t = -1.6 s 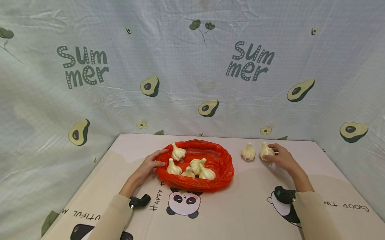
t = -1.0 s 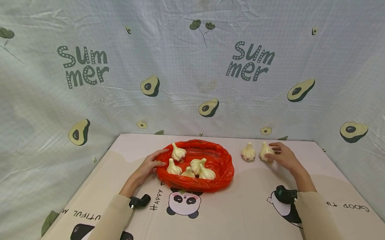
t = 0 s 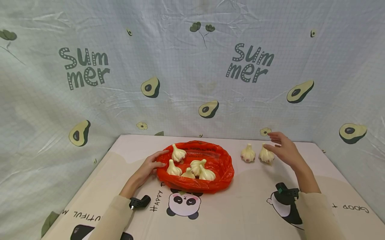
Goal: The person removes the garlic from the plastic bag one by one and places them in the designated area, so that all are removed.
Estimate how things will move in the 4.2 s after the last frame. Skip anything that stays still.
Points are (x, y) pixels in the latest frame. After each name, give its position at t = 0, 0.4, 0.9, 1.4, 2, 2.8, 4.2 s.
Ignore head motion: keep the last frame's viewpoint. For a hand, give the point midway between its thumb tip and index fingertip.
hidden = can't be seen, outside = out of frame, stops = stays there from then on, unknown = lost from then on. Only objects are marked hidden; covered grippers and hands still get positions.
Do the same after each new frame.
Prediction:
right hand: (263, 139) (257, 138) (249, 139) (241, 141) (225, 145) (204, 159) (201, 168)

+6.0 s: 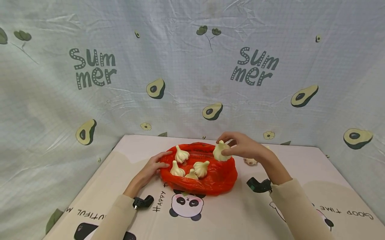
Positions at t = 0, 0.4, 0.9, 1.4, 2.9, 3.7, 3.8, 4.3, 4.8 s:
white garlic bulb: (222, 152) (229, 153) (239, 156) (246, 158) (263, 151) (273, 149) (273, 149) (280, 148) (285, 149)
right hand: (217, 149) (225, 150) (234, 153) (242, 155) (259, 147) (269, 145) (270, 145) (277, 144) (281, 145)

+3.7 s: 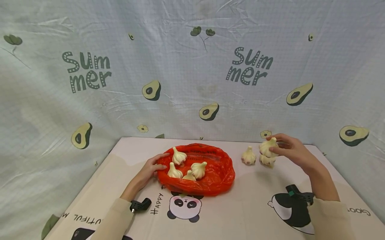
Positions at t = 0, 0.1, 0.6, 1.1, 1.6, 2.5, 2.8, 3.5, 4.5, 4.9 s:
white garlic bulb: (269, 148) (270, 148) (276, 147) (281, 148) (285, 149) (289, 156) (288, 157) stops
right hand: (266, 144) (267, 144) (273, 143) (278, 143) (282, 144) (286, 153) stops

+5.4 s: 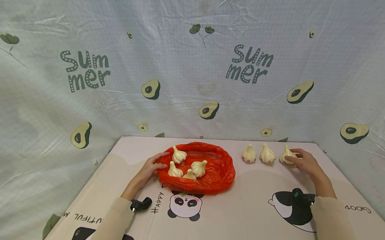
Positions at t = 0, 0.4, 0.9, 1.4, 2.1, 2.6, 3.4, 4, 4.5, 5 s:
right hand: (286, 154) (286, 154) (287, 153) (287, 153) (289, 151) (289, 145) (280, 136) (270, 133) (262, 134) (244, 136)

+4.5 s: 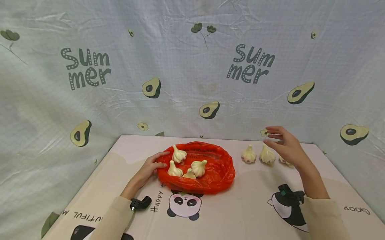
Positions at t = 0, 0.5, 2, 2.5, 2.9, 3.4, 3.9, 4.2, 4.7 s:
white garlic bulb: (199, 167) (199, 167) (198, 168) (195, 167) (194, 166) (192, 165) (192, 164) (193, 162) (194, 159)
right hand: (263, 134) (245, 136) (203, 163) (195, 161) (190, 162) (186, 165) (186, 164) (187, 162) (189, 159)

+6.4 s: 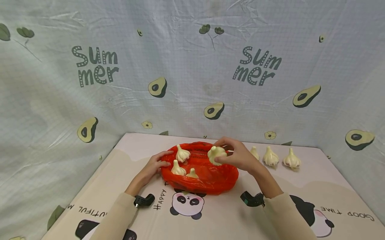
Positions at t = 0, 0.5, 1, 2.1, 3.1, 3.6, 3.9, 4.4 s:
white garlic bulb: (217, 155) (227, 156) (235, 156) (249, 153) (265, 146) (270, 145) (273, 144) (278, 144)
right hand: (211, 153) (221, 154) (230, 153) (245, 149) (262, 143) (267, 142) (270, 142) (274, 142)

